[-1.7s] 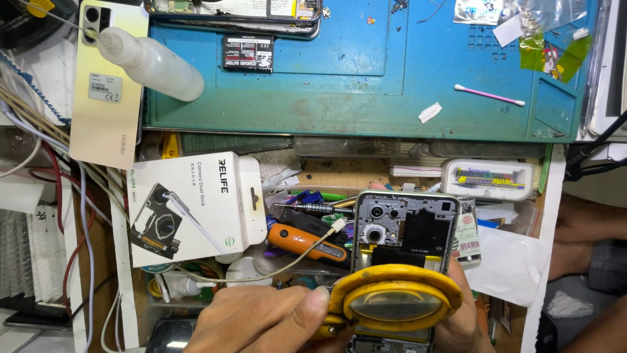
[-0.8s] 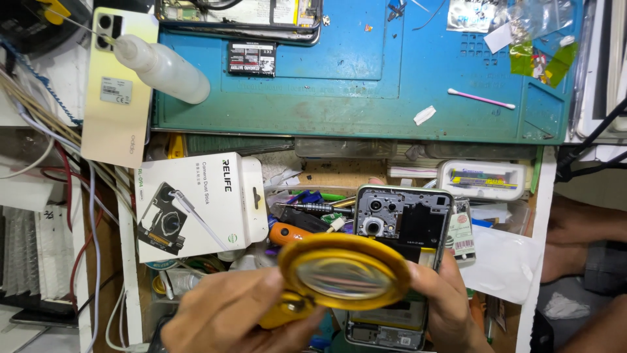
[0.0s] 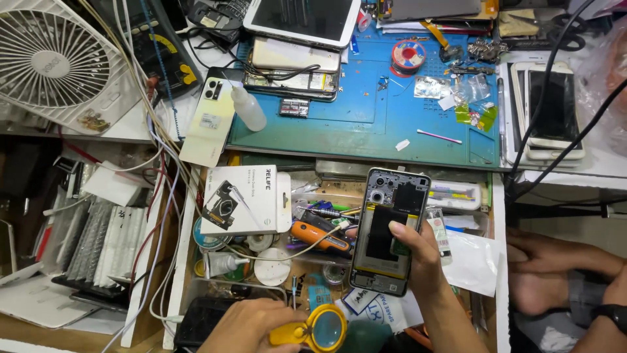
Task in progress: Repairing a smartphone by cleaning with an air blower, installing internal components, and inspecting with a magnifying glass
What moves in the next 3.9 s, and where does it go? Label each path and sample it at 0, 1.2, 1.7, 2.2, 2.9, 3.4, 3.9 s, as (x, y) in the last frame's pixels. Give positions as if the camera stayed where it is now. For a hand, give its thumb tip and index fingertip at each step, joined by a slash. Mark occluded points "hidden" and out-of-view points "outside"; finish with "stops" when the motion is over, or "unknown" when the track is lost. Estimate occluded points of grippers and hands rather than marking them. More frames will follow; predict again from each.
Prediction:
smartphone with back cover removed: (389, 231) (379, 245) (378, 245) (383, 239) (373, 242) (363, 250) (362, 253)
yellow folding magnifying glass: (313, 330) (357, 240) (356, 237) (295, 314) (316, 297) stops
left hand: (301, 346)/(306, 318) (346, 260)/(326, 229) (343, 257)/(324, 227) (286, 329)/(288, 298) (312, 254)/(318, 243) (343, 212)/(343, 212) (350, 217)/(340, 210)
right hand: (392, 227)/(366, 217) (391, 253)/(374, 231) (392, 252)/(374, 231) (386, 233)/(360, 225) (374, 232)/(351, 226) (365, 238)/(342, 226) (363, 242)/(343, 228)

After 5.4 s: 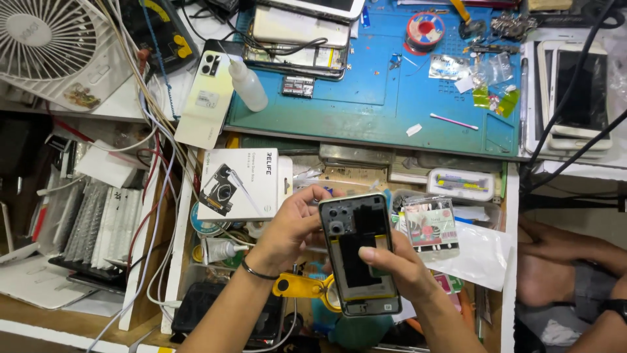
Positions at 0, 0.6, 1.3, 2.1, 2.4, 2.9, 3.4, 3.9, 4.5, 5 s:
smartphone with back cover removed: (360, 255) (365, 253) (373, 242) stops
small clear plastic film strip: (321, 201) (338, 192) (320, 199) (344, 208) stops
left hand: (334, 213)/(328, 208) (345, 209)/(334, 189) (303, 214)/(315, 208) (334, 215)/(336, 218) (332, 211)/(334, 216) (333, 213)/(335, 220) (332, 212)/(333, 220) stops
right hand: (364, 253)/(345, 233) (366, 251)/(346, 233) (374, 230)/(347, 220) (375, 231)/(349, 220) (374, 231)/(349, 217) (375, 232)/(347, 219) (373, 233)/(346, 218) stops

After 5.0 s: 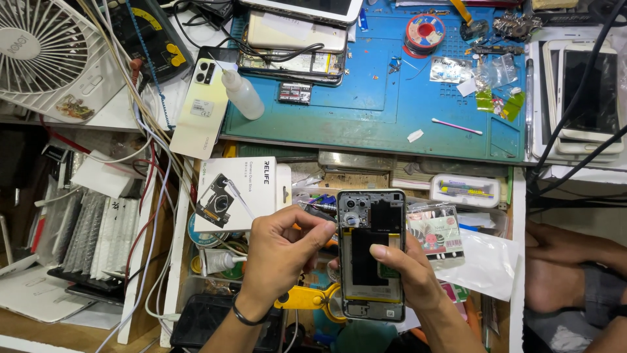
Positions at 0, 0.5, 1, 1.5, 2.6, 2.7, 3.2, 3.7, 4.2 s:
smartphone with back cover removed: (371, 255) (371, 255) (372, 255) (372, 255) (374, 253) (376, 253) (380, 248) (383, 245) (378, 245)
small clear plastic film strip: (347, 222) (347, 222) (348, 222) (348, 222) (351, 219) (353, 218) (361, 210) (365, 206) (360, 207)
left hand: (333, 227)/(328, 234) (333, 226)/(328, 233) (334, 225)/(329, 234) (334, 226)/(330, 234) (333, 230)/(329, 213) (318, 226)/(317, 201) (290, 217)/(295, 200) (290, 215)/(295, 195) (326, 217)/(326, 199)
right hand: (372, 249)/(344, 231) (372, 248)/(346, 230) (373, 249)/(346, 229) (374, 248)/(347, 229) (376, 246)/(347, 226) (378, 245)/(351, 228) (382, 237)/(357, 228) (385, 235)/(360, 225) (381, 235)/(357, 219)

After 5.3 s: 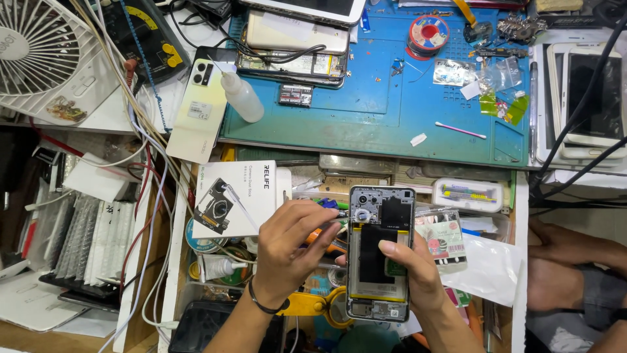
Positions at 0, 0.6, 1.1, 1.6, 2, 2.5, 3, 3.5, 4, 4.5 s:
right hand: (381, 243)/(357, 223) (381, 245)/(354, 228) (380, 245)/(354, 228) (380, 244)/(353, 227) (379, 244)/(353, 227) (378, 244)/(353, 227) (378, 245)/(353, 227) (378, 244)/(354, 226) (373, 246)/(346, 232) (375, 247)/(346, 233)

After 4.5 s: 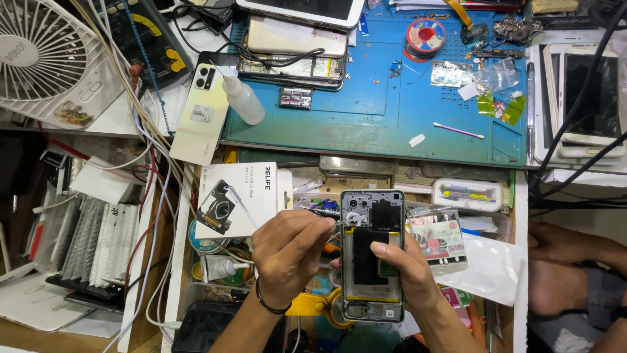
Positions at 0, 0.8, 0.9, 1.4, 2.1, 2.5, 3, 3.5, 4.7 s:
right hand: (373, 246)/(346, 233) (373, 248)/(355, 232) (373, 249)/(360, 236) (370, 248)/(345, 233) (368, 252)/(351, 240) (368, 253)/(356, 243) stops

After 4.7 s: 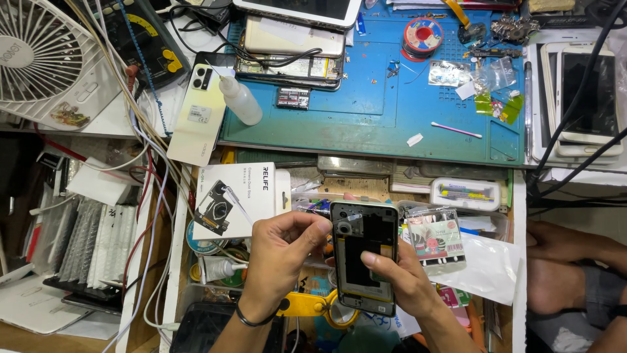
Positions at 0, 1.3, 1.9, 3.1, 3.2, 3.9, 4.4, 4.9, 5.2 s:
smartphone with back cover removed: (364, 259) (366, 259) (372, 256) (378, 253) (378, 253) (373, 254) stops
small clear plastic film strip: (348, 220) (349, 218) (352, 214) (334, 213) (334, 214) hidden hidden hidden hidden
left hand: (329, 223)/(330, 228) (329, 224)/(331, 227) (326, 221)/(331, 211) (308, 214)/(311, 194) (312, 215)/(314, 196) (332, 231)/(332, 213) (331, 231)/(339, 218) (324, 232)/(341, 217) (323, 231)/(341, 216)
right hand: (367, 256)/(356, 244) (367, 254)/(351, 235) (371, 250)/(345, 226) (381, 241)/(353, 233) (381, 241)/(353, 233) (374, 244)/(349, 228) stops

